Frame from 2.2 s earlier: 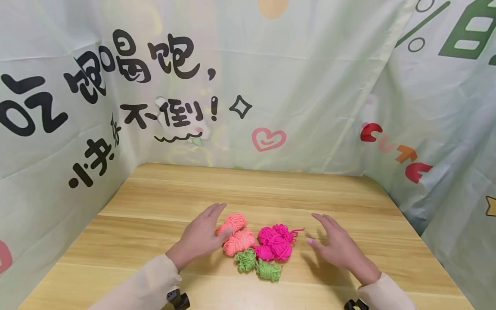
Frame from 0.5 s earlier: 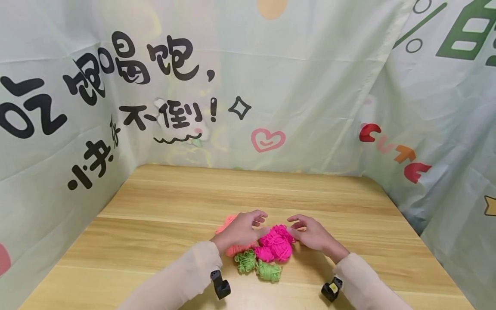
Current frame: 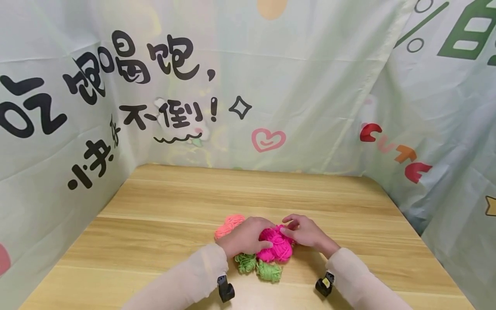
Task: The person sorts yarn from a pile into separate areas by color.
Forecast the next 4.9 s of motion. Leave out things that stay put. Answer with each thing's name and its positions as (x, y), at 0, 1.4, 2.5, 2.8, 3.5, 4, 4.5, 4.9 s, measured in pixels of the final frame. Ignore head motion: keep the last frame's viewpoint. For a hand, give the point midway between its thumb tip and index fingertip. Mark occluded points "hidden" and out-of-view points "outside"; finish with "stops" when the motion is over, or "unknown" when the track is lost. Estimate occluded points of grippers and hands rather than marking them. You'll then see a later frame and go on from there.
small magenta yarn bundle with loose end: (285, 233) (286, 233) (291, 227) (292, 224) (299, 219) (306, 214) (313, 212) (318, 209)
left hand: (279, 240) (279, 246) (280, 249) (280, 249) stops
right hand: (285, 229) (290, 236) (293, 227) (294, 224) (299, 217) (306, 213) (313, 211) (318, 209)

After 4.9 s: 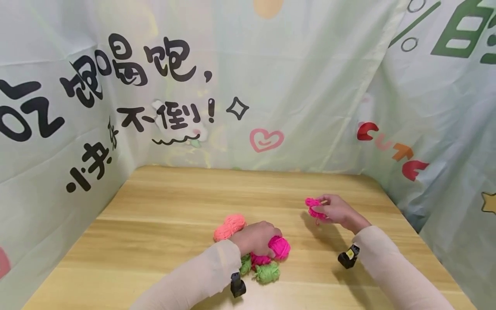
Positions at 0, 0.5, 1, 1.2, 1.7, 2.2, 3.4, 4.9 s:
small magenta yarn bundle with loose end: (316, 208) (322, 208) (327, 207) (329, 208) (332, 209) (335, 210) stops
large magenta yarn ball: (277, 247) (278, 247) (278, 248) (278, 247) (280, 246) (284, 241) (292, 230) (300, 219)
left hand: (282, 251) (283, 251) (282, 251) (282, 251) (284, 250) (288, 244) (298, 233) (308, 214)
right hand: (317, 209) (323, 207) (328, 206) (330, 208) (333, 209) (337, 208) (340, 208) (342, 210)

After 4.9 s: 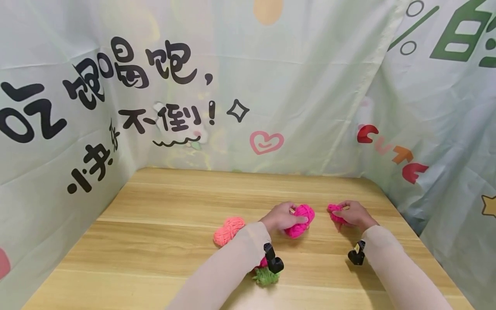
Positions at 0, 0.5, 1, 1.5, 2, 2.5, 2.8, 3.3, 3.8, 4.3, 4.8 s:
large magenta yarn ball: (300, 221) (306, 218) (309, 218) (312, 217) (320, 213) (322, 212) (324, 211) stops
left hand: (308, 216) (314, 211) (316, 208) (321, 210) (326, 214) (333, 212) (328, 201) (326, 201) (324, 203) (321, 202) (314, 196)
right hand: (342, 212) (342, 212) (341, 212) (343, 213) (343, 214) (345, 212) (345, 211) (345, 209) (348, 207) (352, 203) (354, 197)

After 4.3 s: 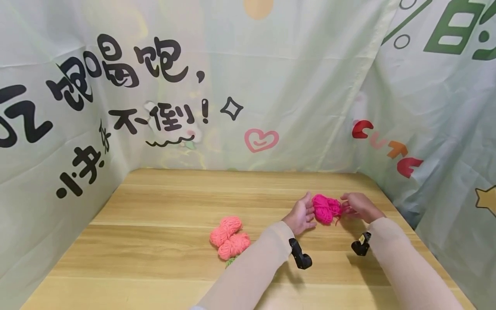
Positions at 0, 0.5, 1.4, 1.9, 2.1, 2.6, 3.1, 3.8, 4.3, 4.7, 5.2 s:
left hand: (317, 199) (310, 194) (290, 189) (279, 199) (275, 203) (262, 210) (253, 215) (246, 233) (242, 238) (241, 240) (241, 243)
right hand: (348, 199) (350, 193) (331, 186) (317, 193) (309, 197) (294, 207) (282, 219) (268, 235) (261, 245) (258, 250) (256, 259)

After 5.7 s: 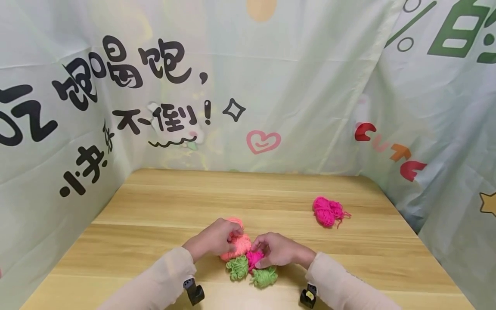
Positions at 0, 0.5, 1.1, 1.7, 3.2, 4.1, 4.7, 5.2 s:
small magenta yarn bundle: (256, 259) (257, 257) (262, 253) (264, 248) (276, 232) (287, 224) (292, 221) (296, 219)
right hand: (257, 262) (259, 262) (263, 255) (265, 248) (276, 232) (288, 224) (294, 219) (298, 218)

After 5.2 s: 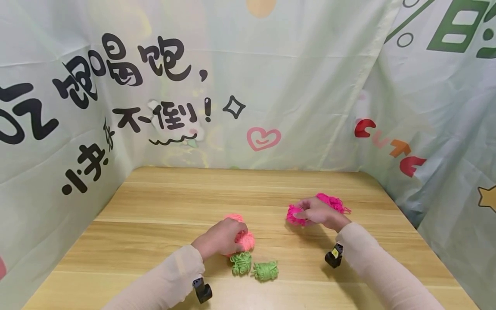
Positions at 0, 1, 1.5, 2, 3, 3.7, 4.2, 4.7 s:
small magenta yarn bundle: (297, 215) (302, 212) (306, 209) (308, 208) (309, 210) (310, 210) (307, 210) (306, 213)
left hand: (249, 244) (249, 245) (248, 244) (249, 244) (249, 244) (249, 244) (249, 243) (245, 234)
right hand: (298, 214) (303, 211) (307, 207) (310, 207) (312, 212) (314, 209) (308, 206) (302, 204)

